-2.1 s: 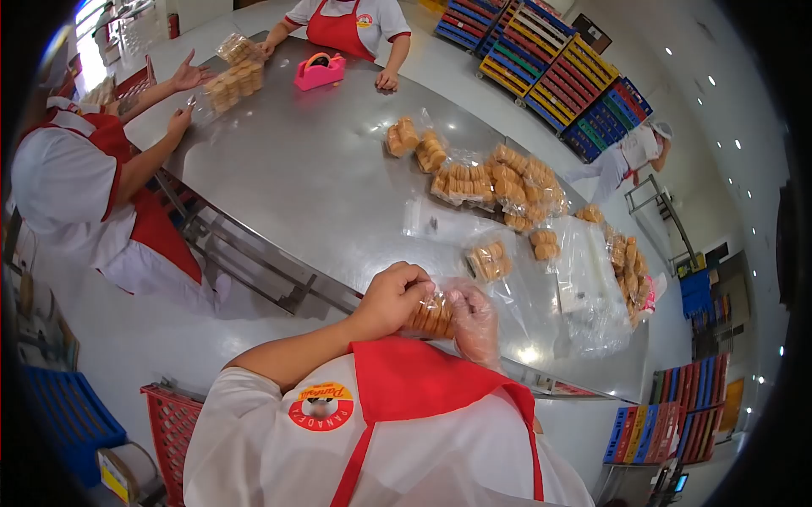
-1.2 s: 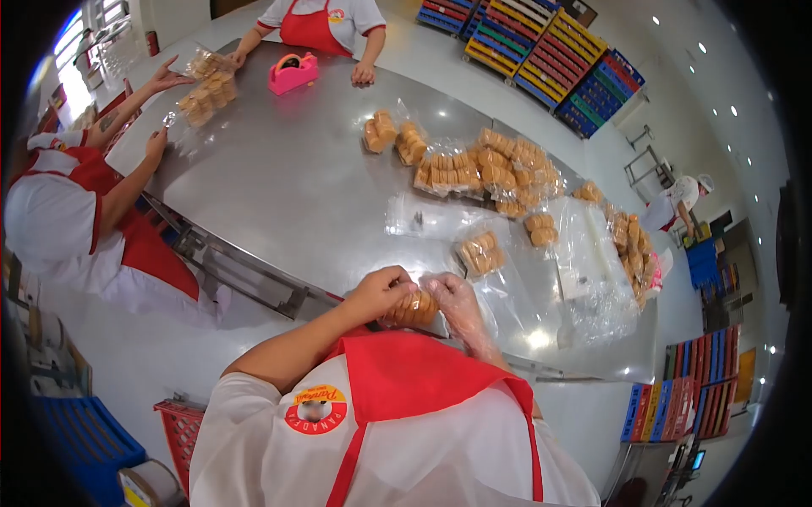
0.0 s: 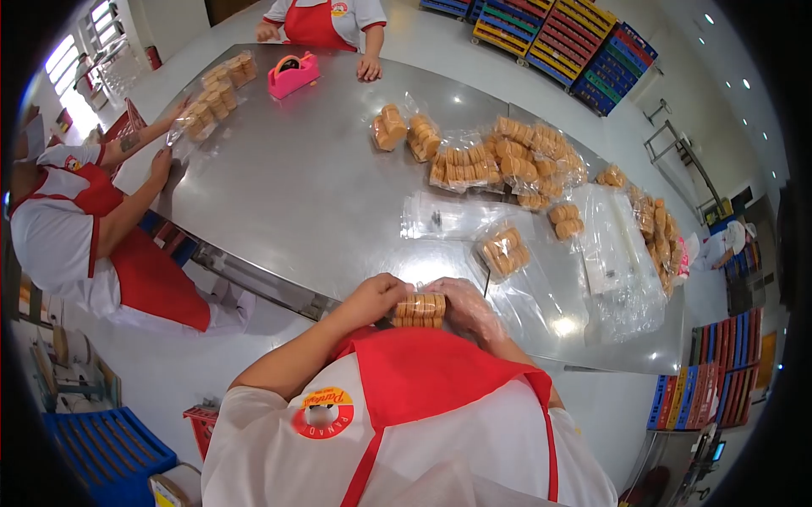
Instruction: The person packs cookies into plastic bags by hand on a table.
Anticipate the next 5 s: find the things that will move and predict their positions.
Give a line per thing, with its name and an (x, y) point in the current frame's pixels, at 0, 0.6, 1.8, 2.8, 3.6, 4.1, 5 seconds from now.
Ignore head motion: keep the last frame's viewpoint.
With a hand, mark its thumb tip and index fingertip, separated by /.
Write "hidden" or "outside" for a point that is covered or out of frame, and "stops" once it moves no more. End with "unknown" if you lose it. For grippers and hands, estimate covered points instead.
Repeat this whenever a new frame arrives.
small clear pack of round cookies: (419, 309) (417, 304) (585, 339) (615, 323) (549, 307) (537, 302) (530, 273)
long clear plastic bag holding cookie packs: (513, 266) (513, 266) (513, 266) (513, 266) (526, 299) (525, 303) (518, 286)
left hand: (408, 291)/(406, 292) (418, 310)/(398, 290) (545, 352)/(540, 337) (577, 308)/(594, 288) (581, 363)/(588, 346) (574, 365)/(582, 349) (526, 307)/(543, 292)
right hand: (430, 300)/(426, 296) (437, 295)/(422, 290) (617, 342)/(603, 317) (627, 342)/(622, 303) (561, 320)/(554, 309) (557, 318)/(548, 317) (548, 345)/(550, 333)

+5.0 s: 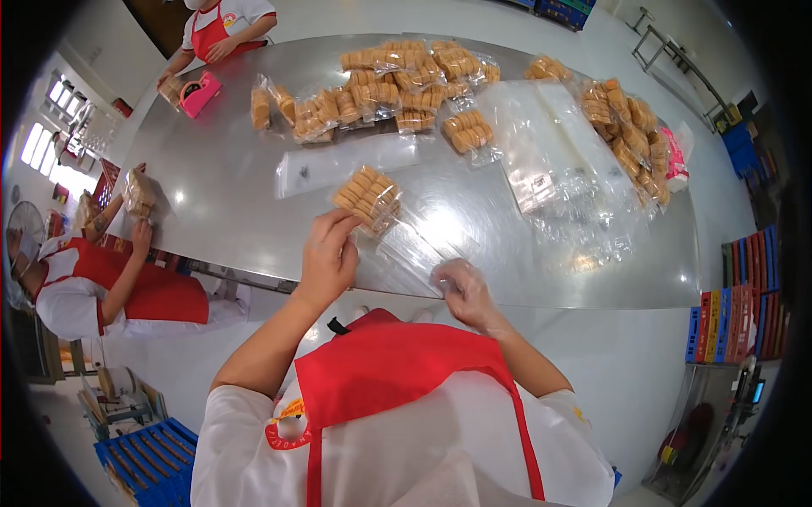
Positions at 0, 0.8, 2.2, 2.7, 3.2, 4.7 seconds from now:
small clear pack of round cookies: (373, 203) (261, 208) (241, 179) stops
long clear plastic bag holding cookie packs: (388, 221) (260, 193) (233, 167) stops
left hand: (356, 243)/(367, 221) (221, 174)/(226, 174) (242, 202)/(231, 178) (236, 202)/(228, 182) (226, 202)/(224, 183) (34, 302)/(37, 305)
right hand: (439, 285)/(438, 270) (381, 230)/(384, 222) (367, 193)/(371, 192) stops

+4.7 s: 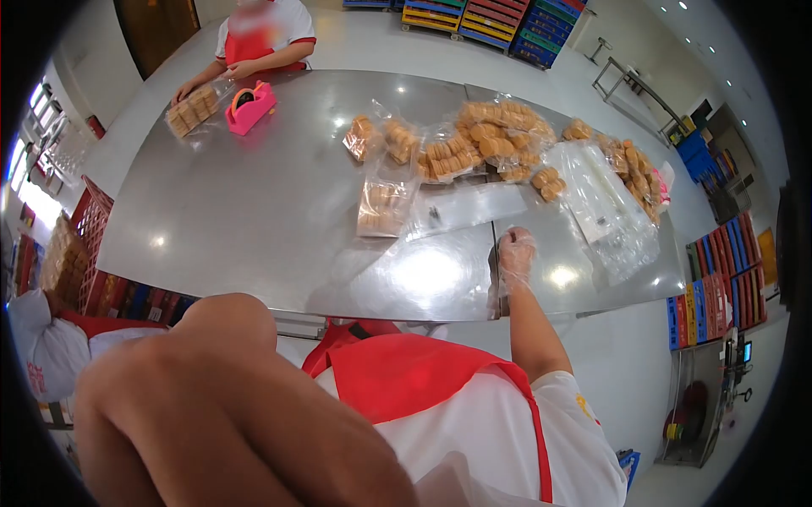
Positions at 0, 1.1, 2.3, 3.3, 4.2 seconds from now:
small clear pack of round cookies: hidden hidden hidden (480, 232) (533, 261)
left hand: outside (318, 253)/(323, 246) (354, 298)/(342, 314) (474, 264)/(458, 236) (522, 306)/(527, 241)
right hand: (509, 232)/(510, 231) (509, 234)/(508, 232) (509, 207)/(509, 200) (508, 224)/(473, 214) (539, 220)/(500, 232)

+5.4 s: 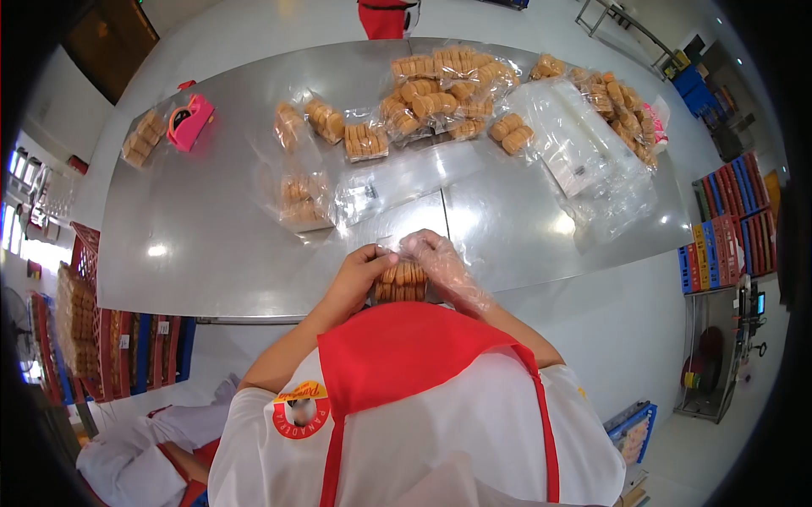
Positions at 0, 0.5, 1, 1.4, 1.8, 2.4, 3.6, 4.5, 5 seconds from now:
small clear pack of round cookies: (400, 280) (394, 281) (389, 281) (389, 281) (388, 274) (368, 284) (297, 312) (400, 227) (242, 119)
left hand: (394, 256)/(396, 258) (388, 256)/(383, 262) (373, 256)/(374, 258) (367, 264)/(379, 260) (390, 293)/(377, 269) (372, 307)/(359, 287) (280, 320)/(308, 312) (334, 283)/(329, 266) (260, 166)/(271, 145)
right hand: (407, 240)/(405, 250) (398, 251)/(393, 258) (394, 251)/(392, 255) (400, 259)/(395, 259) (396, 275)/(391, 269) (369, 287)/(367, 273) (278, 299)/(272, 281) (403, 222)/(398, 198) (234, 139)/(235, 72)

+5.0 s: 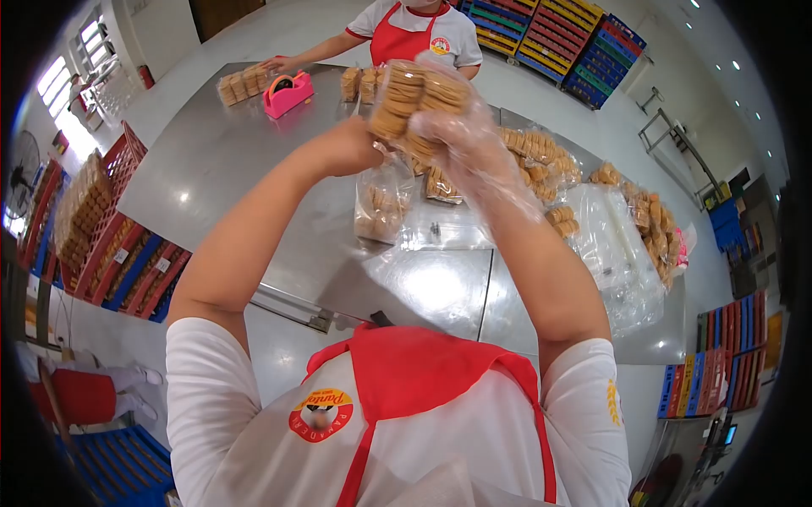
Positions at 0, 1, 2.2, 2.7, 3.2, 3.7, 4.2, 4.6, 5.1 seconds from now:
long clear plastic bag holding cookie packs: (381, 203) (377, 217) (377, 217) (377, 217) (377, 217) (377, 217) (377, 217) (378, 217) (385, 224)
small clear pack of round cookies: (419, 108) (425, 169) (467, 326) (460, 329) (455, 323) (454, 291) (479, 204) (385, 134) (393, 222)
left hand: (378, 155)/(393, 143) (357, 161)/(365, 144) (457, 295)/(447, 302) (449, 293)/(457, 300) (448, 348)/(437, 310) (451, 284)/(447, 290) (387, 172)/(386, 151) (348, 179)/(365, 170) (374, 211)/(415, 167)
right hand: (417, 118)/(421, 69) (456, 182)/(421, 131) (494, 297)/(485, 298) (483, 302)/(469, 299) (484, 307)/(454, 302) (491, 301)/(463, 249) (507, 211)/(500, 152) (383, 144)/(377, 92) (417, 249)/(407, 224)

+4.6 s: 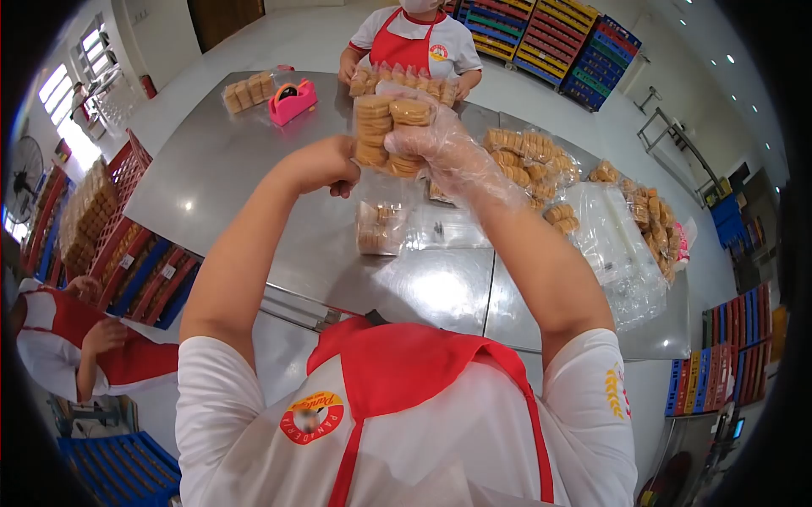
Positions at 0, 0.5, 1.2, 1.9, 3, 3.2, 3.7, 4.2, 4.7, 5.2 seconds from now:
small clear pack of round cookies: (381, 232) hidden hidden hidden (351, 189) (347, 179) stops
long clear plastic bag holding cookie packs: (384, 215) (391, 221) (399, 226) (397, 225) (366, 215) (366, 213) (357, 198) (348, 193) (356, 197) (356, 197)
small clear pack of round cookies: (391, 133) (399, 217) hidden hidden hidden hidden hidden (362, 215) stops
left hand: (356, 178)/(371, 170) (382, 206)/(419, 166) (379, 222)/(408, 180) (377, 234)/(392, 181) (379, 285)/(396, 261) (376, 287)/(372, 257) (367, 233)/(341, 207) (362, 228)/(341, 207) (356, 228)/(341, 220) (321, 227)/(318, 243)
right hand: (390, 141)/(382, 95) (423, 240)/(412, 218) (389, 244)/(383, 227) (359, 242)/(342, 220) (368, 246)/(356, 217) (371, 245)/(360, 216) (347, 201)/(347, 203) (388, 274)/(384, 272) (439, 255)/(431, 256) (445, 255)/(440, 256)

